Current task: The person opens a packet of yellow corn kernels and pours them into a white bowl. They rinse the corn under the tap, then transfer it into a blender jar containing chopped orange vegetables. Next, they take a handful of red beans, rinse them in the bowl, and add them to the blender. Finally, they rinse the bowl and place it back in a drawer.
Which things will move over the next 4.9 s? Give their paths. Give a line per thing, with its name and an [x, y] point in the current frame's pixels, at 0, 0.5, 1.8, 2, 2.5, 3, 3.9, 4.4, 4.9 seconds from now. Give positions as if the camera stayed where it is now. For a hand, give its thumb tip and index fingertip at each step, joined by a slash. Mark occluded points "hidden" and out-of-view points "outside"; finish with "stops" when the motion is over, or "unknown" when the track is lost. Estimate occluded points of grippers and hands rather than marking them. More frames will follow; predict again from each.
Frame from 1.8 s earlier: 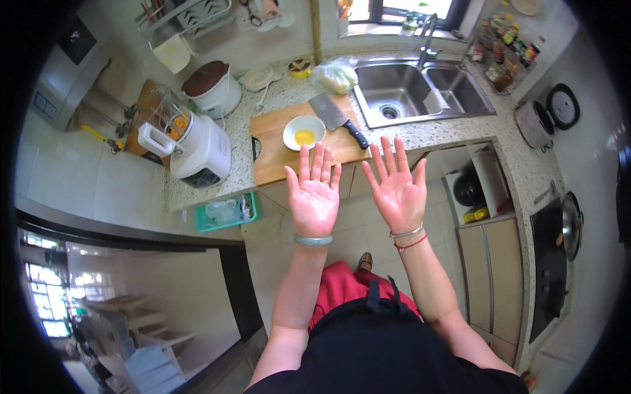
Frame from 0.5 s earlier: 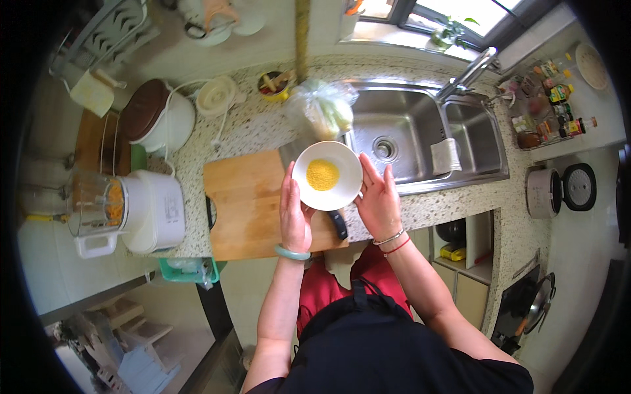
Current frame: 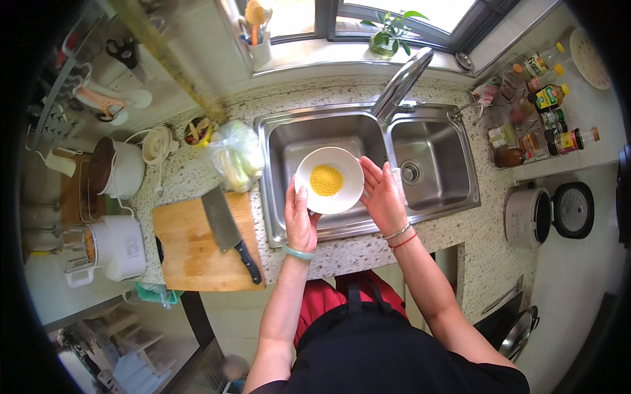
white bowl: [329, 180] [368, 143] [365, 141] [364, 141] [365, 152] [363, 158] [357, 160] stops
yellow corn kernels: [325, 180] [364, 143] [365, 143] [364, 143] [358, 156] [354, 158] [352, 158] [351, 165] [354, 164]
left hand: [301, 189]/[300, 175] [341, 153]/[343, 146] [338, 149]/[342, 143] [337, 149]/[341, 143] [341, 158]/[342, 149] [339, 161]/[340, 153] [334, 165]/[334, 156] stops
right hand: [389, 163]/[362, 159] [417, 101]/[406, 108] [420, 104]/[417, 104] [420, 107]/[420, 106] [367, 165]/[360, 155] [370, 173]/[357, 163] [368, 172]/[354, 159] [366, 177]/[353, 165] [366, 194]/[349, 177]

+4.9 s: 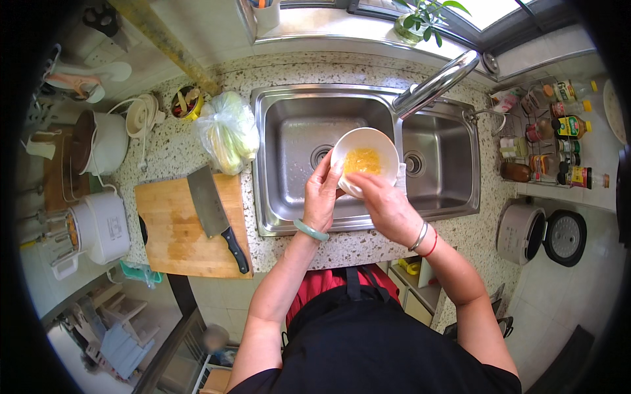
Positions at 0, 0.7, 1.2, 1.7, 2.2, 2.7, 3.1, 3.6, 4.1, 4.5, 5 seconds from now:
white bowl: [365, 163] [361, 169] [349, 174] [344, 174] [340, 169] [330, 165] [328, 164] [326, 159] stops
yellow corn kernels: [362, 164] [355, 171] [339, 179] [345, 174] [342, 169] [332, 164] [329, 163] [329, 158] stops
left hand: [338, 164]/[339, 150] [333, 169]/[335, 156] [323, 174]/[326, 163] [318, 174]/[322, 164] [315, 169]/[317, 160] [308, 161]/[308, 155] [309, 160]/[304, 152] [304, 158]/[304, 150] stops
right hand: [370, 198]/[354, 177] [371, 183]/[358, 168] [342, 191]/[341, 167] [366, 172]/[361, 157] [376, 153]/[374, 144] [360, 147]/[349, 144] [357, 152]/[347, 147] [351, 160]/[347, 150] [360, 149]/[349, 145] [353, 151]/[343, 150] [352, 152]/[345, 144]

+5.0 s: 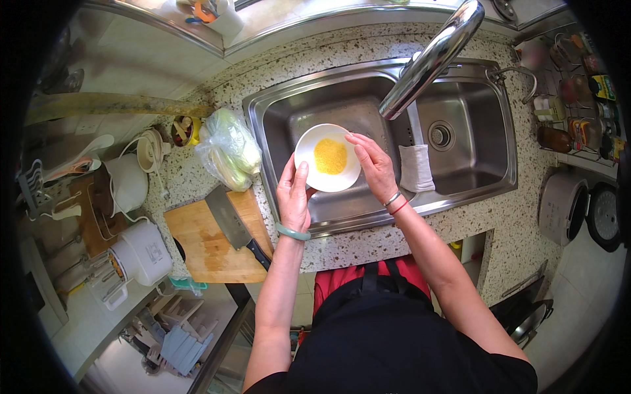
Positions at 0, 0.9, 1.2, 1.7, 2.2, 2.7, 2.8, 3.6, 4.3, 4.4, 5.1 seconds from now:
right hand: [359, 146]/[351, 137] [350, 149]/[341, 141] [350, 148]/[342, 139] [348, 146]/[337, 140] [345, 147]/[335, 140] [343, 147]/[333, 142] stops

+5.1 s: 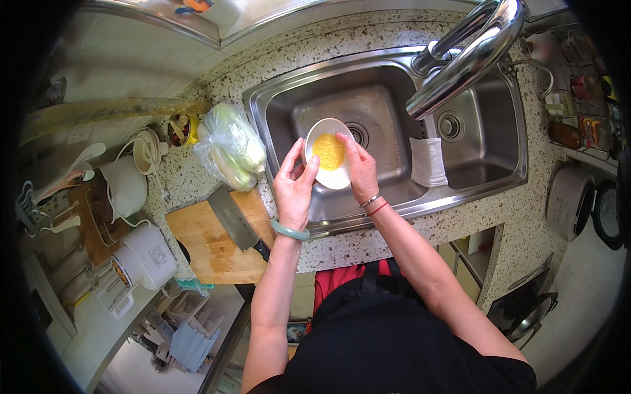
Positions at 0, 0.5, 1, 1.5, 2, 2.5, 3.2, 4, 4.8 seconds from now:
white bowl: [330, 154] [327, 155] [332, 165] [289, 228] [211, 308] [143, 333] [97, 314] [94, 297] [93, 297]
yellow corn kernels: [328, 152] [327, 152] [333, 164] [291, 228] [215, 308] [146, 334] [100, 314] [97, 299] [102, 300]
left hand: [316, 156]/[301, 140] [307, 160]/[299, 144] [300, 176]/[306, 156] [260, 247]/[262, 219] [202, 323]/[203, 302] [141, 343]/[137, 327] [96, 325]/[97, 310] [88, 306]/[87, 293] [87, 302]/[83, 291]
right hand: [349, 142]/[338, 136] [348, 144]/[338, 137] [352, 164]/[349, 154] [305, 225]/[298, 224] [211, 305]/[194, 309] [132, 338]/[129, 338] [88, 309]/[88, 310] [93, 289]/[88, 293] [99, 292]/[98, 296]

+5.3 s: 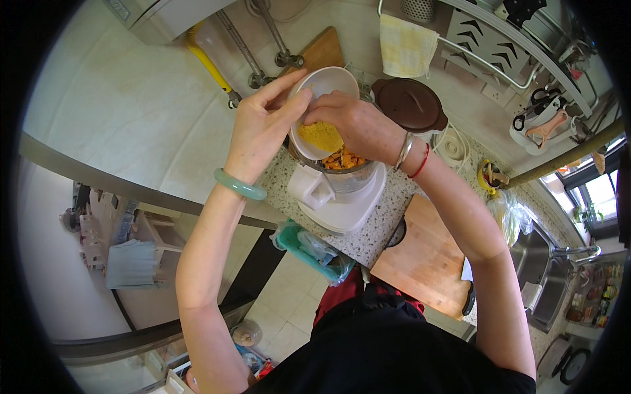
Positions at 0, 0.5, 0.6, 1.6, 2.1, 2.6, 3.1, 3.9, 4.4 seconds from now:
white bowl: [323, 113] [327, 112] [330, 112] [316, 105] [304, 101] [287, 95] [294, 91] [278, 74] [249, 89]
left hand: [307, 94]/[305, 77] [315, 94]/[311, 73] [316, 92]/[312, 73] [299, 84]/[294, 69] [278, 80]/[278, 74] [252, 78]/[260, 76] [255, 81]/[255, 70] [239, 74]/[236, 60] [197, 96]/[209, 85]
right hand: [333, 127]/[312, 123] [335, 120]/[318, 113] [321, 121]/[311, 118] [350, 131]/[331, 130] [346, 142]/[342, 136] [346, 122]/[351, 124] [334, 102]/[338, 122] [336, 97]/[343, 117] [335, 129]/[338, 125]

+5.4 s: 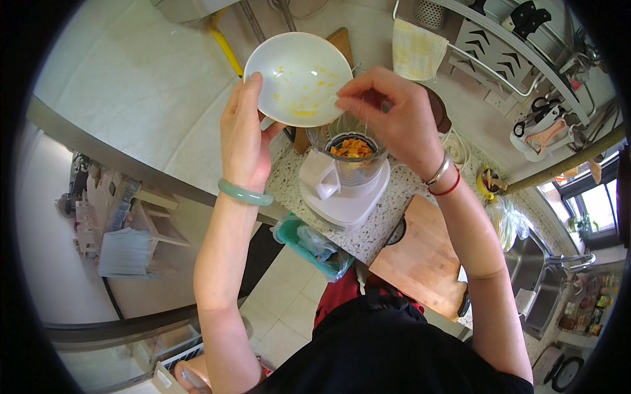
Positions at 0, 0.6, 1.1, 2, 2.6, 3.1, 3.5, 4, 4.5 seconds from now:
white bowl: [298, 80] [279, 84] [279, 90] [315, 91] [332, 84] [337, 88] [339, 85] [342, 86] [345, 88]
left hand: [258, 75]/[268, 73] [235, 87]/[249, 84] [232, 100]/[248, 95] [267, 75]/[276, 72] [293, 62]/[299, 60] [305, 65]/[304, 56] [307, 65]/[306, 52] [310, 61]/[308, 47] [316, 63]/[312, 47]
right hand: [347, 103]/[351, 94] [361, 114]/[364, 113] [355, 85]/[351, 115] [333, 96]/[308, 76] [355, 118]/[334, 90] [364, 118]/[342, 91] [359, 120]/[341, 94] [353, 123]/[332, 97] [362, 104]/[345, 77]

